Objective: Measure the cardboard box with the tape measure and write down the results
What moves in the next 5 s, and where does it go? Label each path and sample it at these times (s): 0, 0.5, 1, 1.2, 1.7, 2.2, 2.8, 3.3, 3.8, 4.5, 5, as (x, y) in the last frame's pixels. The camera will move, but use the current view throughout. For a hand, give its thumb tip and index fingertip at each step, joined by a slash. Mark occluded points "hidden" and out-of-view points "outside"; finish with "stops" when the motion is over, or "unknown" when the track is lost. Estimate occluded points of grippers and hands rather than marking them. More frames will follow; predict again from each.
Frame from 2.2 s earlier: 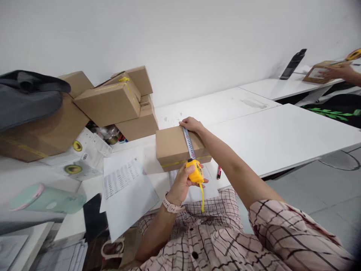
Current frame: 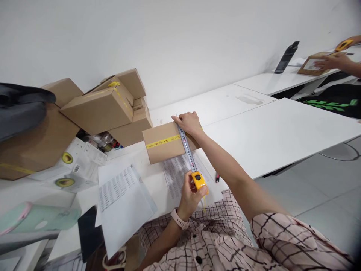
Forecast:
cardboard box with yellow tape: (169, 142) (170, 143) (177, 153) (176, 150) (189, 135) stops
yellow tape measure: (198, 180) (186, 196) (178, 204) (178, 203) (188, 228) (159, 167) (169, 143) (176, 136) (180, 131) stops
red and black pen: (217, 178) (217, 178) (217, 178) (217, 178) (217, 178) (217, 178) (222, 176) (221, 165) (217, 172) (202, 174) (191, 183)
left hand: (206, 186)/(196, 173) (195, 202)/(180, 182) (187, 210)/(173, 193) (187, 211)/(174, 193) (195, 243)/(184, 207) (168, 177)/(154, 159) (179, 157)/(172, 139) (185, 148)/(180, 131) (187, 142)/(183, 127) (195, 212)/(193, 196) (192, 205)/(192, 193)
right hand: (173, 116)/(180, 125) (175, 113)/(178, 121) (186, 150)/(186, 146) (187, 151)/(185, 147) (215, 178)/(209, 186) (219, 170)/(220, 171) (225, 164)/(221, 160) (222, 166)/(226, 163) (212, 165)/(212, 160) (191, 171)/(193, 173) (183, 183)/(188, 187)

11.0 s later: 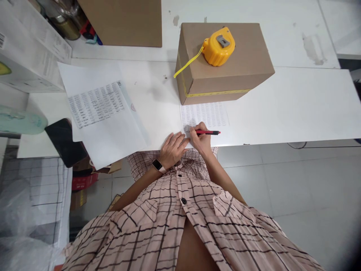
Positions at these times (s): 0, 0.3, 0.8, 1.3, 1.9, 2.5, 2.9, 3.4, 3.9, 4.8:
yellow tape measure: (219, 47) (219, 47) (219, 47) (219, 47) (244, 55) (256, 32) (208, 35) (175, 50) (147, 60) (132, 82)
red and black pen: (206, 132) (206, 132) (238, 126) (239, 120) (246, 132) stops
left hand: (188, 149)/(189, 139) (188, 149)/(189, 138) (186, 148)/(188, 140) (214, 78)/(221, 52) (272, 29)/(248, 33) (295, 6)/(265, 10) (237, 9)/(221, 25) (194, 32)/(183, 35) (151, 45)/(149, 44) (130, 67)/(141, 72)
right hand: (190, 128)/(197, 134) (190, 128)/(197, 134) (237, 121)/(234, 116) (246, 121)/(244, 110) (295, 61)/(257, 69) (295, 12)/(287, 31) outside/(309, 13) (265, 45)/(266, 56) (255, 62)/(259, 73) (240, 68)/(230, 61)

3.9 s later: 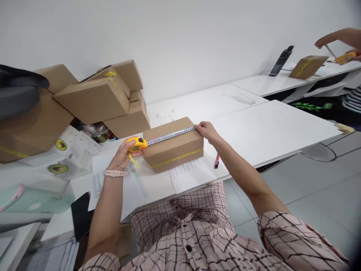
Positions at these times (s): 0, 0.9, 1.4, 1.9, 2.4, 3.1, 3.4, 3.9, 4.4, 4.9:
yellow tape measure: (137, 145) (131, 156) (129, 155) (121, 154) (119, 153) (122, 153) (122, 153) (140, 180) (180, 180) (159, 187)
left hand: (136, 140)/(138, 138) (128, 150)/(135, 150) (127, 150)/(134, 150) (120, 145)/(127, 148) (117, 147)/(125, 148) (120, 147)/(128, 148) (121, 147)/(128, 149) (144, 183)/(148, 169) (174, 174)/(178, 170) (162, 186)/(157, 172)
right hand: (194, 126)/(199, 130) (187, 131)/(183, 129) (186, 131)/(183, 132) (185, 132)/(182, 132) (186, 130)/(182, 132) (184, 132)/(182, 129) (184, 132)/(187, 132) (179, 111)/(180, 117) (161, 124)/(165, 129) (177, 107)/(174, 113)

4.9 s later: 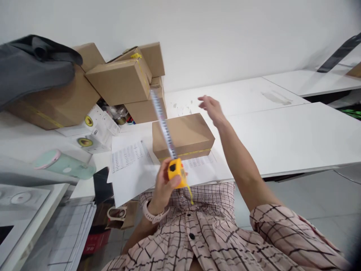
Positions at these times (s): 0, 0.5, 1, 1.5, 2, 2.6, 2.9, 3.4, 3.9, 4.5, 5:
cardboard box with yellow tape: (183, 138) (183, 136) (184, 132) (181, 133) (180, 134) (180, 134) (180, 135) (181, 134) (187, 141) (188, 128) (190, 127)
yellow tape measure: (177, 173) (146, 146) (179, 173) (192, 186) (195, 188) (196, 189) (196, 189) (193, 189) (154, 166) (167, 157) (182, 195)
left hand: (180, 173)/(175, 159) (148, 142)/(144, 138) (182, 173)/(179, 160) (196, 188)/(194, 176) (200, 194)/(196, 177) (202, 195)/(196, 177) (201, 195)/(196, 177) (197, 196)/(195, 177) (154, 167)/(150, 155) (172, 159)/(164, 149) (188, 209)/(188, 185)
right hand: (204, 95)/(198, 102) (206, 118)/(204, 115) (202, 113)/(194, 112) (189, 106)/(194, 113) (188, 109)/(195, 113) (189, 109)/(195, 114) (189, 109)/(196, 115) (189, 108)/(196, 114) (207, 117)/(212, 113) (210, 126)/(213, 123) (239, 137)/(228, 140)

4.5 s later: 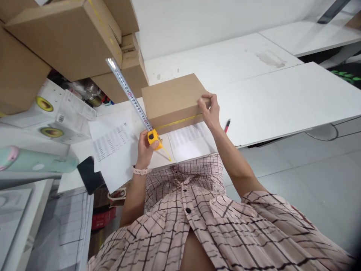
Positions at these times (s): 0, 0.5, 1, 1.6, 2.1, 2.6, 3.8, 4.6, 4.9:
yellow tape measure: (154, 139) (174, 175) (157, 135) (157, 101) stops
red and black pen: (227, 126) (227, 126) (228, 123) (233, 128) (188, 146) (192, 144) stops
left hand: (159, 141)/(150, 131) (181, 186)/(180, 164) (166, 147)/(151, 123) (168, 126)/(165, 115) (184, 162)/(183, 153) stops
right hand: (199, 99)/(202, 95) (232, 107)/(219, 113) (223, 123)/(223, 124) (226, 127)/(225, 121) (176, 142)/(179, 141) (178, 143)/(185, 148) stops

